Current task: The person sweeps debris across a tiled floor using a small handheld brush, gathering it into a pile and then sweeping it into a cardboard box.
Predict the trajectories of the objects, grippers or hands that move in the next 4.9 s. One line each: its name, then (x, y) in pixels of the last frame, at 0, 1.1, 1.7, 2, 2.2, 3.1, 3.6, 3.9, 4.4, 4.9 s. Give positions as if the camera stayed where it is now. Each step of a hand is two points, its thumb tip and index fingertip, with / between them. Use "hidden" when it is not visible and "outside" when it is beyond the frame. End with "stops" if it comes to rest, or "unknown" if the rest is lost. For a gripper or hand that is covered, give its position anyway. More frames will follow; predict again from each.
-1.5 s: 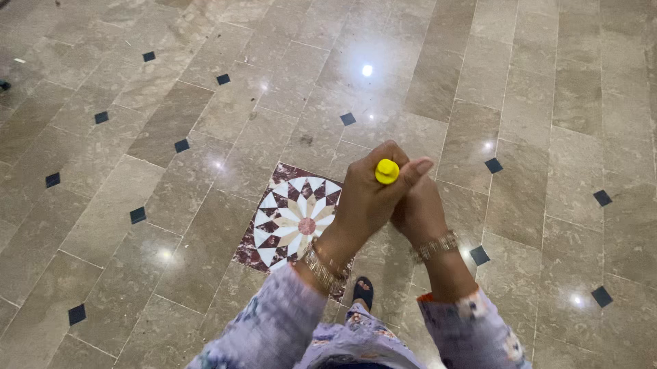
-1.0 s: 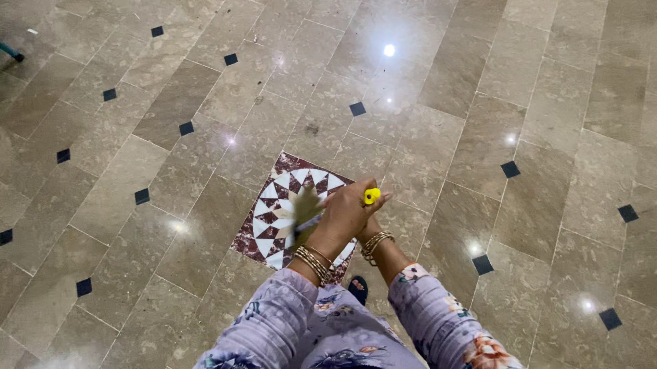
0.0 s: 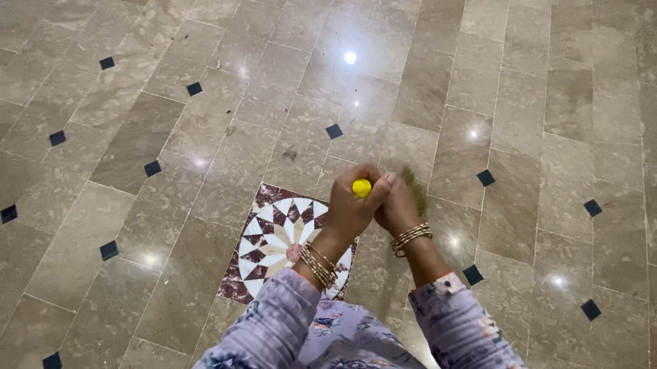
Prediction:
broom with blue-white handle and yellow grip: (378, 191) (437, 94) (453, 93) (393, 121) (394, 97) (423, 31) (336, 42) (372, 3) outside outside
left hand: (391, 178)/(381, 191) (575, 66)/(531, 74) (498, 59)/(480, 78) (469, 80)/(451, 89) (487, 58)/(468, 60) outside/(443, 2) (409, 2)/(397, 4) outside outside outside
right hand: (369, 196)/(370, 189) (458, 94)/(450, 92) (440, 103)/(439, 101) (407, 105)/(392, 111) (413, 79)/(395, 87) (410, 59)/(411, 53) (352, 38)/(339, 45) outside outside outside

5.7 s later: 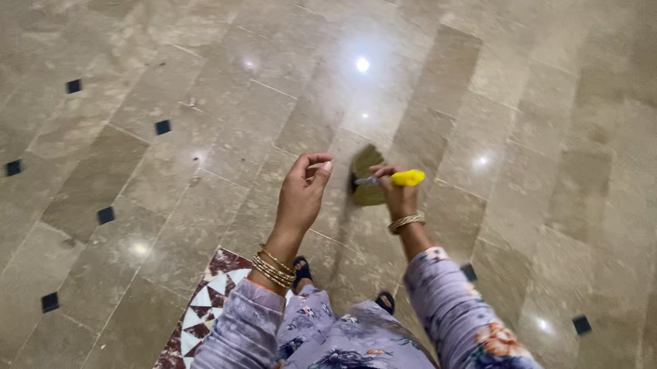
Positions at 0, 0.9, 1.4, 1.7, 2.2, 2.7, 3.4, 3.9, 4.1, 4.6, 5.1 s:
broom with blue-white handle and yellow grip: (378, 180) (303, 125) (390, 65) (336, 102) (269, 64) outside (181, 98) (108, 55) outside outside (206, 9)
left hand: (329, 164)/(329, 159) (248, 118)/(250, 111) (293, 81)/(294, 78) (296, 82)/(295, 78) (276, 87)/(263, 60) (309, 32)/(299, 0) (147, 106)/(143, 95) (156, 72)/(137, 42) (189, 41)/outside (213, 26)/(214, 13) (197, 11)/(194, 3)
right hand: (382, 178)/(379, 177) (322, 112)/(318, 110) (383, 67)/(378, 66) (341, 97)/(339, 95) (290, 30)/(288, 28) outside (188, 61)/(197, 73) outside outside outside outside

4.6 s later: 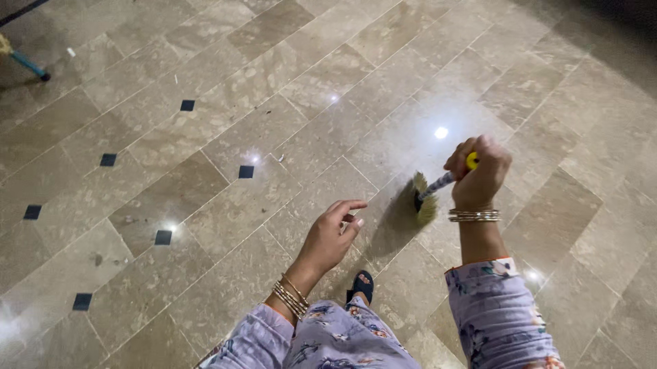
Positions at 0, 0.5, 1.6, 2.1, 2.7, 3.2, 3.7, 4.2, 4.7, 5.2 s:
broom with blue-white handle and yellow grip: (443, 180) (353, 176) (381, 88) (260, 106) (330, 27) outside (347, 32) outside outside outside
left hand: (361, 223)/(366, 205) (346, 188)/(346, 174) (297, 122)/(297, 107) (253, 105)/(252, 94) (285, 68)/(286, 57) (337, 37)/(337, 29) (319, 40)/(317, 35) (323, 21)/(322, 14) outside outside
right hand: (491, 137)/(468, 162) (433, 136)/(413, 156) (407, 49)/(397, 77) (323, 62)/(309, 87) outside/(420, 1) outside outside/(384, 13) outside outside outside

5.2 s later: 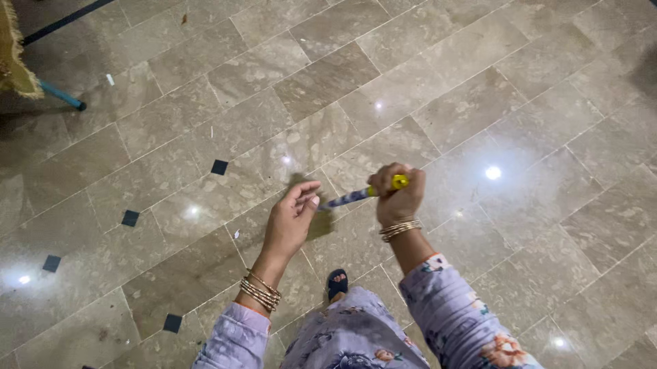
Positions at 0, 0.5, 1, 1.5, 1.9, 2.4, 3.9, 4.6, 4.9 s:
broom with blue-white handle and yellow grip: (351, 197) (440, 168) outside (531, 108) (466, 129) (655, 12) outside outside outside
left hand: (316, 200)/(318, 186) (385, 169)/(386, 155) (481, 113)/(479, 101) (459, 126)/(456, 114) (470, 110)/(466, 99) (491, 65)/(489, 54) outside outside outside
right hand: (414, 167)/(394, 184) (639, 132)/(593, 161) outside (585, 67)/(580, 84) (578, 73)/(577, 93) outside outside outside outside

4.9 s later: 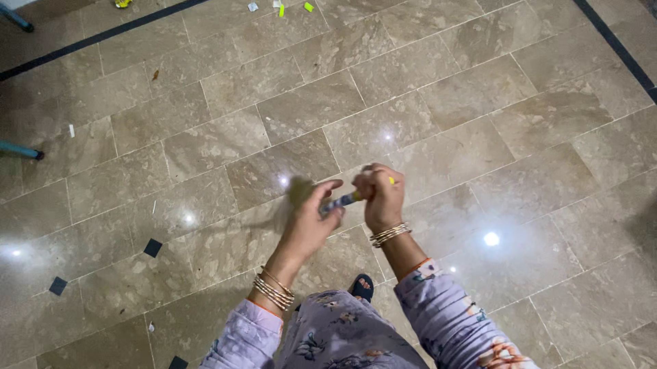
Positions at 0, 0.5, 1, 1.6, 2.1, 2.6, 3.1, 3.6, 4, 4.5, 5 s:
broom with blue-white handle and yellow grip: (343, 201) (369, 131) (382, 137) (255, 101) outside outside (466, 64) (267, 82) (174, 39) outside outside
left hand: (341, 206)/(339, 183) (392, 142)/(390, 118) (382, 105)/(372, 127) (294, 85)/(279, 97) outside outside (497, 29)/(480, 46) (295, 66)/(284, 79) outside/(222, 14) outside outside
right hand: (375, 173)/(375, 189) (392, 150)/(396, 104) (377, 144)/(380, 120) (317, 125)/(314, 115) (333, 93)/(332, 78) (455, 48)/(463, 22) (458, 95)/(461, 78) (323, 89)/(319, 74) (296, 74)/(291, 59) outside (372, 14)/(366, 9)

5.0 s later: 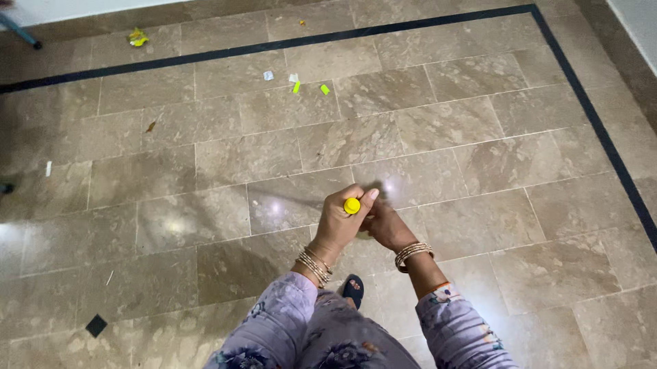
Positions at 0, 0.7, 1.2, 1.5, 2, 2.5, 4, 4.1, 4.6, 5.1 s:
broom with blue-white handle and yellow grip: (354, 206) (336, 105) (393, 121) (364, 104) (258, 39) outside outside outside (313, 28) outside
left hand: (374, 194)/(361, 208) (372, 84)/(344, 113) (422, 85)/(400, 110) (384, 90)/(367, 103) outside/(310, 17) outside outside outside outside outside
right hand: (358, 218)/(353, 206) (371, 182)/(367, 161) (395, 151)/(395, 139) (365, 141)/(360, 131) (340, 104)/(336, 89) (390, 55)/(391, 34) (438, 3)/(441, 0) (431, 20)/(433, 19) (325, 48)/(320, 47) outside

